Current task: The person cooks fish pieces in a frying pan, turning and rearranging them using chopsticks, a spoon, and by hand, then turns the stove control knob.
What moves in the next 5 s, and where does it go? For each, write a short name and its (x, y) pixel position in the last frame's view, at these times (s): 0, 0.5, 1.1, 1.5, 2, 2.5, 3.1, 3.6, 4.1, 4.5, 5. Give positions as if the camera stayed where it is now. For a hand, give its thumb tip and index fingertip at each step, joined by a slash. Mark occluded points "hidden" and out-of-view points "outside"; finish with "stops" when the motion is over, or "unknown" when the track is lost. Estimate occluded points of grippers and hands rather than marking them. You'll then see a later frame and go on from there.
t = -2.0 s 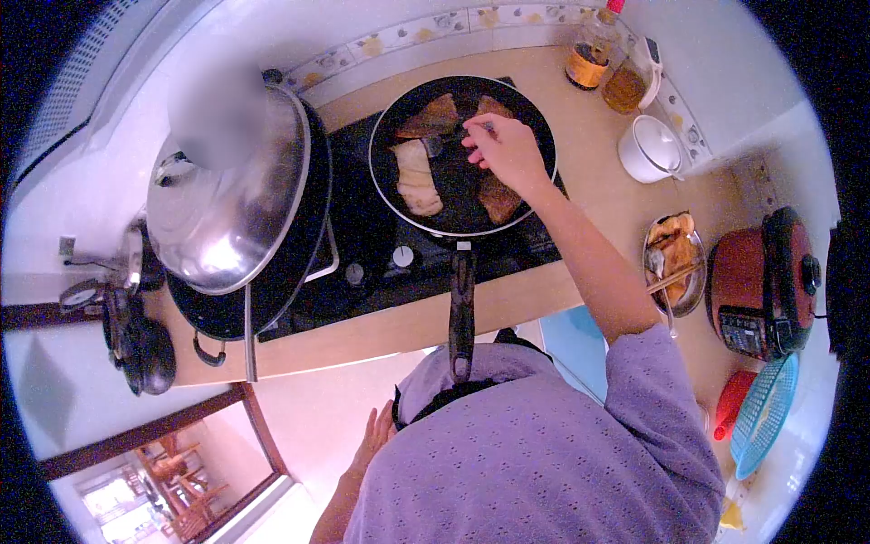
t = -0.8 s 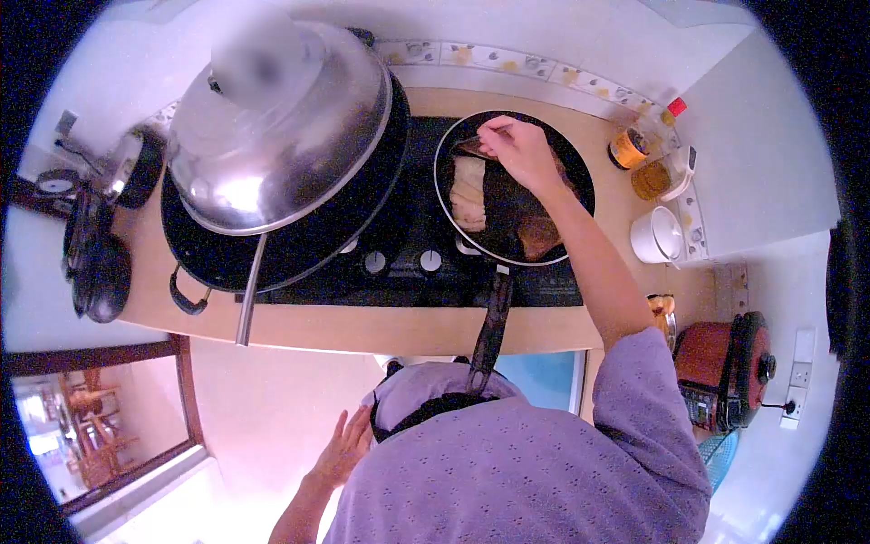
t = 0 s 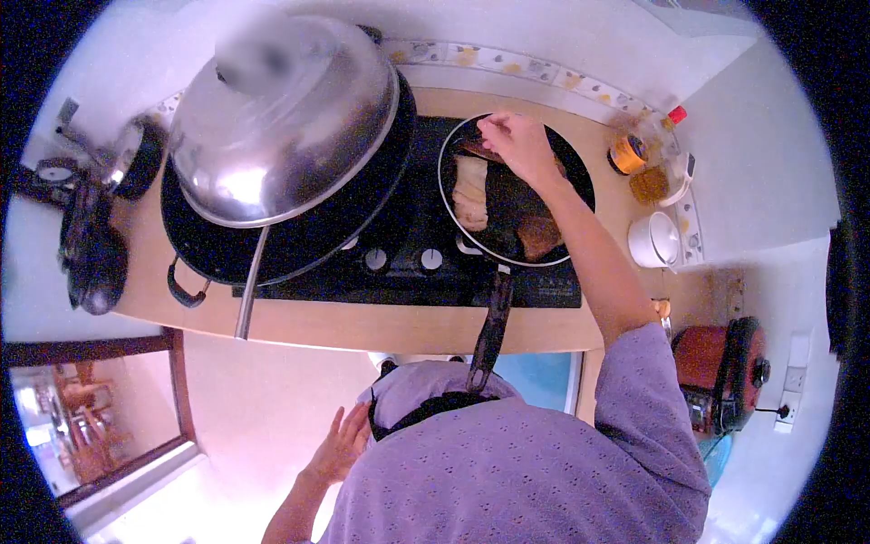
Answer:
metal spoon: (473, 140) (474, 134) (464, 134) (470, 124) (493, 147) (515, 171) (507, 177) stops
small triangular browned fish piece: (476, 147) (492, 150) (499, 146) stops
right hand: (480, 126)/(485, 126) (475, 111)/(484, 118) (461, 100)/(476, 110) (460, 96)/(476, 108) (504, 143)/(509, 135) (548, 174)/(544, 170) (546, 183)/(543, 181) (543, 174)/(535, 173) (540, 164)/(535, 165) stops

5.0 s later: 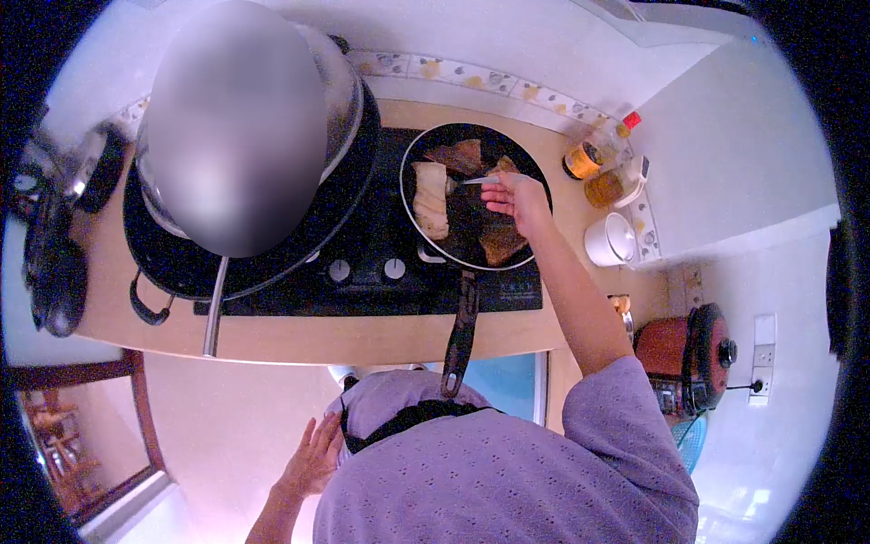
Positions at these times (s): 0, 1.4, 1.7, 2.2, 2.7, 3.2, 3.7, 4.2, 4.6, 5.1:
metal spoon: (468, 182) (478, 180) (474, 186) (488, 180) (537, 187) (586, 196) (634, 209) (560, 187) (486, 180) (480, 184)
pair of wooden chopsticks: hidden hidden hidden (615, 347) (615, 347) (615, 347) (572, 328) (463, 283) (410, 252) (404, 229)
right hand: (499, 172)/(492, 177) (506, 174)/(494, 177) (502, 174)/(491, 181) (510, 173)/(498, 176) (479, 136)/(479, 131) (647, 191)/(636, 192) (663, 214)/(644, 213) (597, 182)/(582, 183) (516, 174)/(508, 176) (514, 182)/(502, 183)

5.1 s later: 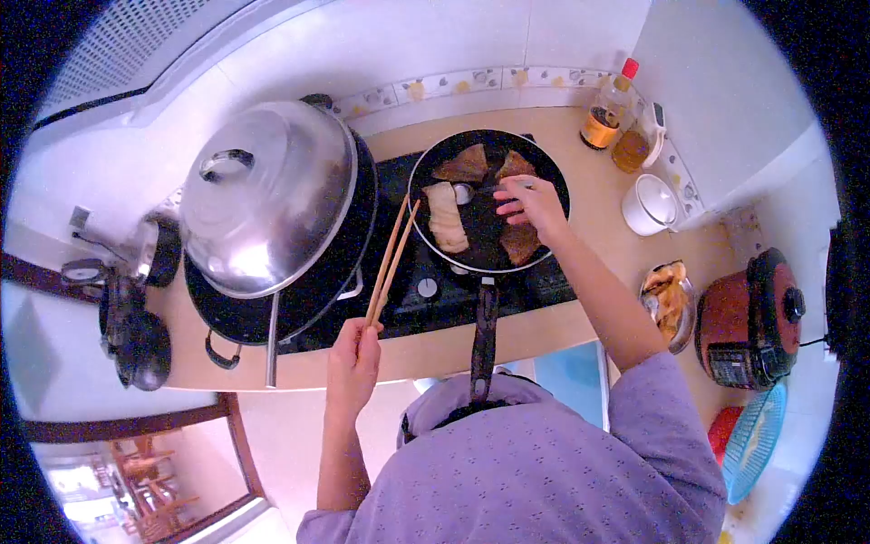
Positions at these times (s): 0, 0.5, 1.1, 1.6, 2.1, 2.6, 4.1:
metal spoon: (478, 192) (475, 191) (477, 188) (481, 188) (489, 199) (488, 208) (493, 217)
pair of wooden chopsticks: (393, 261) (392, 186) (403, 163) (416, 152) (415, 154) (408, 157) (411, 150)
left hand: (371, 329)/(378, 333) (352, 233)/(343, 236) (358, 161)/(356, 158) (380, 121)/(373, 123) (377, 124)/(376, 122) (361, 129)/(361, 128) (361, 129)/(360, 127)
right hand: (508, 180)/(502, 183) (505, 180)/(499, 183) (508, 177)/(501, 182) (507, 175)/(500, 181) (513, 178)/(509, 186) (504, 189)/(497, 197) (499, 200)/(495, 209)

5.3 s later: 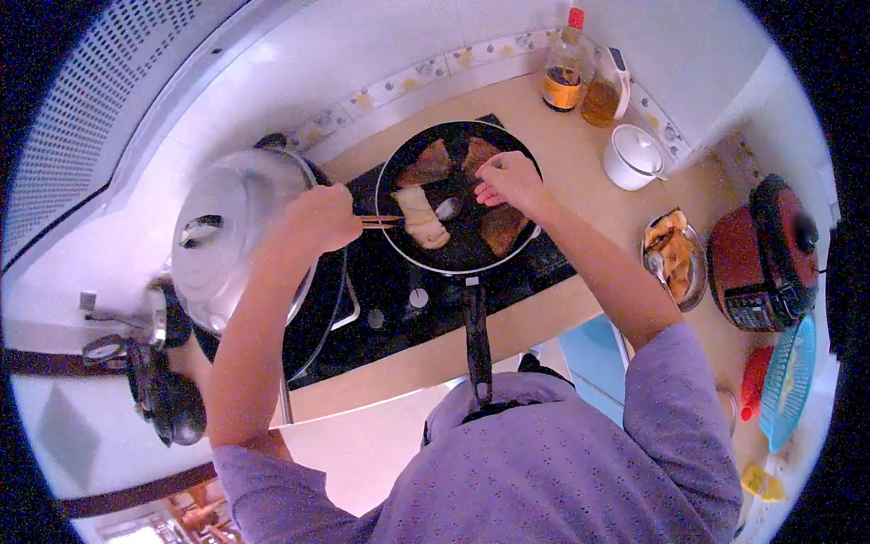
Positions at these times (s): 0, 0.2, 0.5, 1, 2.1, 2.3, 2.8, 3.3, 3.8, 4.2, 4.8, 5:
metal spoon: (458, 200) (456, 200) (454, 204) (456, 202) (453, 199) (433, 199) (523, 178) (504, 180) (411, 190) (410, 200) (425, 220) (429, 249)
pair of wooden chopsticks: (378, 222) (379, 224) (378, 230) (393, 235) (363, 247) (361, 241) (395, 256) (393, 265) (365, 265) (362, 272) (364, 265) (366, 260)
left hand: (346, 221)/(334, 219) (345, 225)/(330, 226) (353, 226)/(335, 239) (366, 239)/(354, 250) (323, 260)/(311, 274) (321, 257)/(310, 269) (360, 308)/(355, 312) (368, 314)/(365, 318) (345, 326)/(344, 328) (341, 331)/(344, 333) (344, 327)/(344, 330) (345, 325)/(345, 326)
right hand: (481, 170)/(480, 182) (478, 172)/(477, 177) (472, 178)/(470, 184) (477, 176)/(474, 180) (469, 175)/(470, 181) (457, 186)/(455, 181) (543, 168)/(539, 162) (533, 183)/(530, 175) (435, 195)/(427, 185) (428, 206)/(426, 199) (453, 216)/(452, 211) (444, 257)/(439, 249)

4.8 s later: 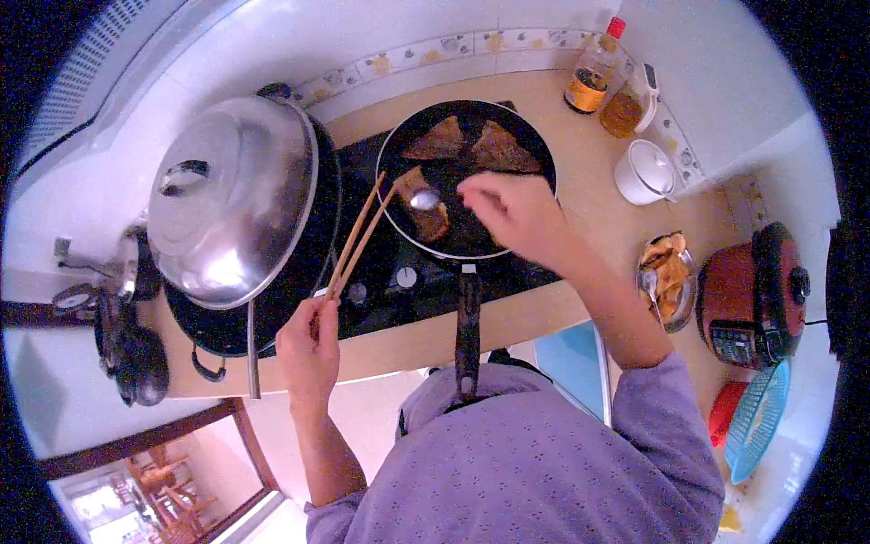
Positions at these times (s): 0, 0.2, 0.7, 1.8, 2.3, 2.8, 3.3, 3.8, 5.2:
metal spoon: (438, 197) (436, 229) (429, 229) (407, 172) (412, 164) (442, 160) (453, 191) (433, 204) (541, 187)
pair of wooden chopsticks: (360, 237) (364, 231) (356, 235) (348, 247) (348, 248) (351, 246) (351, 241) (352, 242) (394, 236)
long rectangular fish piece: (423, 207) (423, 207) (423, 207) (421, 204) (425, 202) (434, 200) (431, 199) (419, 194) (432, 188)
left hand: (330, 302)/(328, 305) (332, 301)/(330, 301) (330, 302)/(329, 300) (323, 316)/(322, 317) (323, 318)/(322, 318) (326, 314)/(325, 314) (325, 310)/(324, 310) (326, 310)/(325, 311) (360, 298)/(356, 299)
right hand: (470, 198)/(467, 193) (451, 241)/(447, 230) (442, 232)/(441, 223) (422, 173)/(419, 166) (430, 168)/(426, 160) (455, 154)/(457, 148) (466, 193)/(466, 187) (448, 195)/(446, 188) (555, 183)/(558, 180)

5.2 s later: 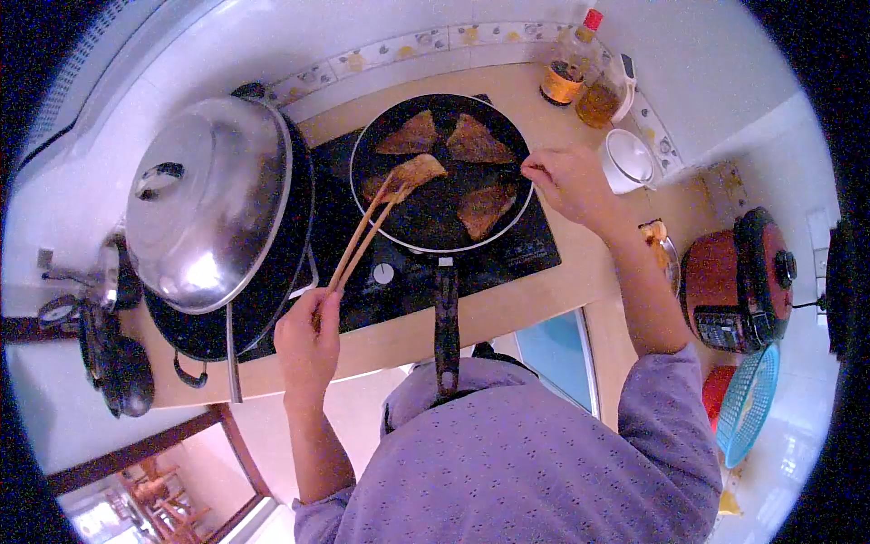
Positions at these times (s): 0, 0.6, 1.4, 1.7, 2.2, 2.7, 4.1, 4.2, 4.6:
metal spoon: (515, 177) (499, 203) (469, 160) (453, 158) (422, 159) (452, 148) (480, 129) (483, 131) (491, 135)
pair of wooden chopsticks: (366, 231) (361, 235) (348, 241) (340, 246) (339, 249) (338, 248) (338, 255) (340, 253) (353, 243)
broad browned fish piece: (485, 208) (452, 225) stops
triangular browned fish piece: (477, 141) (477, 141) (477, 141) (477, 141) (477, 141) (462, 139) (477, 152) (478, 154) (484, 159)
left hand: (333, 295)/(330, 297) (330, 298)/(327, 299) (319, 306)/(317, 307) (314, 313)/(312, 313) (313, 316)/(311, 317) (311, 317)/(309, 319) (311, 322)/(311, 323) (312, 320)/(312, 321) (322, 310)/(318, 309)
right hand: (529, 173)/(532, 169) (511, 189)/(513, 186) (495, 177)/(490, 163) (479, 172)/(473, 161) (444, 172)/(440, 162) (474, 158)/(469, 144) (509, 152)/(491, 137) (512, 153)/(497, 139) (515, 158)/(505, 143)

